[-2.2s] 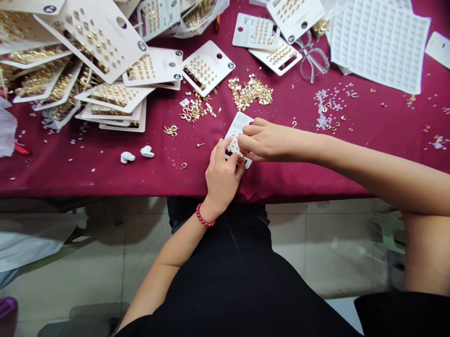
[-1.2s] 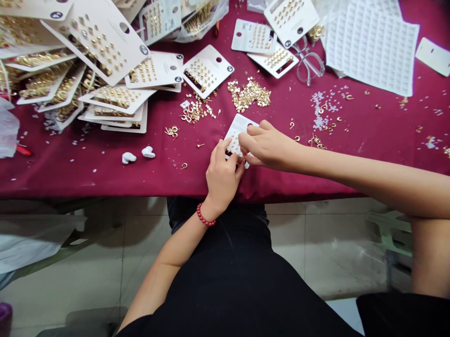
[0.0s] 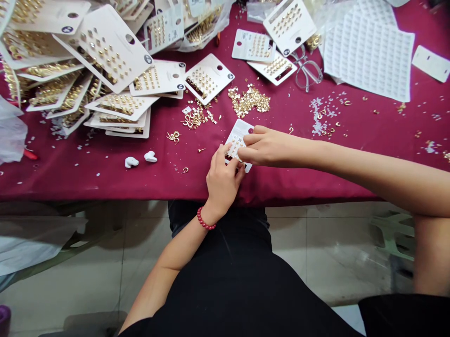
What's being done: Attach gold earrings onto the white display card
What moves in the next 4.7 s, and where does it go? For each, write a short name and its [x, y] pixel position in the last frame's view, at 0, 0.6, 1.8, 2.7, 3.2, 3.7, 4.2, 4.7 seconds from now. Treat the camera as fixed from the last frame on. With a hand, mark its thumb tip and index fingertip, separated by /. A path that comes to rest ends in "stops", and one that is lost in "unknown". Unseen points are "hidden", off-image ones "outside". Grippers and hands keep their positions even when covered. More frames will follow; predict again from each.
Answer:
small gold hoop earring: hidden [292, 124] [245, 160] [243, 161] [245, 159] [243, 158] stops
right hand: [242, 160]/[243, 158] [295, 117]/[304, 128] [249, 158]/[262, 158] [247, 159]/[258, 160] [247, 159]/[250, 155] [243, 159]/[248, 155] [246, 158]/[248, 157] [239, 159]/[242, 156]

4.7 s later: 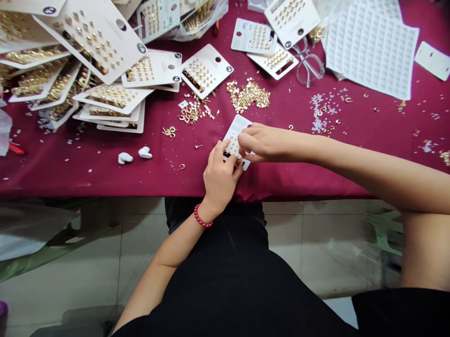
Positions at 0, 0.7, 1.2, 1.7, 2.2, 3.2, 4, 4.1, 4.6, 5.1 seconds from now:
white earring display card: [238, 140] [238, 141] [227, 131] [208, 134] [214, 137] [213, 132] [247, 148] [247, 148] [246, 146] [243, 146]
small gold hoop earring: [239, 155] [238, 156] [222, 167] [221, 163] [221, 160] [226, 163] hidden hidden hidden hidden
left hand: [240, 161]/[239, 160] [239, 161]/[239, 160] [220, 149]/[216, 154] [189, 145]/[212, 131] [202, 151]/[211, 130] [230, 159]/[214, 137] [254, 172]/[240, 165] [251, 173]/[241, 170] [240, 166]/[241, 165] [240, 167]/[239, 167]
right hand: [237, 156]/[240, 153] [232, 157]/[237, 152] [257, 128]/[257, 124] [224, 168]/[225, 169] [225, 161]/[221, 156] [231, 166]/[223, 157] [247, 165]/[245, 155] [247, 163]/[245, 155] [246, 162]/[245, 150] [251, 165]/[249, 162]

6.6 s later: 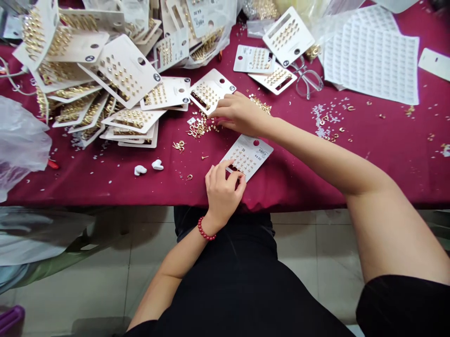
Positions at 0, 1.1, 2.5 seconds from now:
right hand: [217, 121]/[211, 120] [254, 172]/[265, 175] [250, 174]/[266, 181]

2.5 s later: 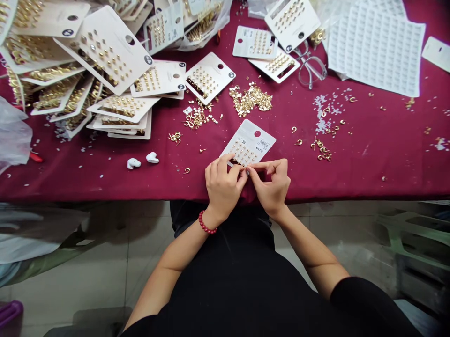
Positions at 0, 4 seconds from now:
left hand: [242, 169]/[241, 169] [222, 226]/[225, 229]
right hand: [250, 167]/[266, 174] [267, 226]/[269, 217]

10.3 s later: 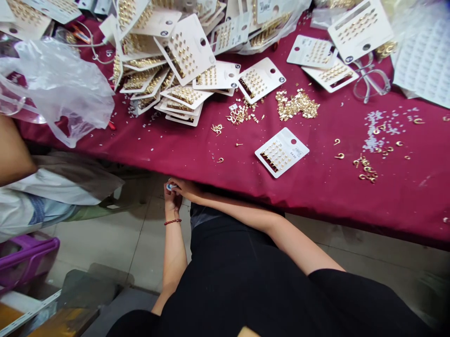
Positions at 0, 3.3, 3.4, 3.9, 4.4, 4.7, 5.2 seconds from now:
white earring display card: [282, 153] [272, 155] [271, 155] [270, 155] [268, 156] [267, 156] [265, 157]
left hand: [173, 182]/[175, 176] [277, 171]/[279, 162] stops
right hand: [170, 187]/[165, 187] [291, 244]/[293, 247] [297, 234]/[295, 238] [287, 169]/[287, 171] stops

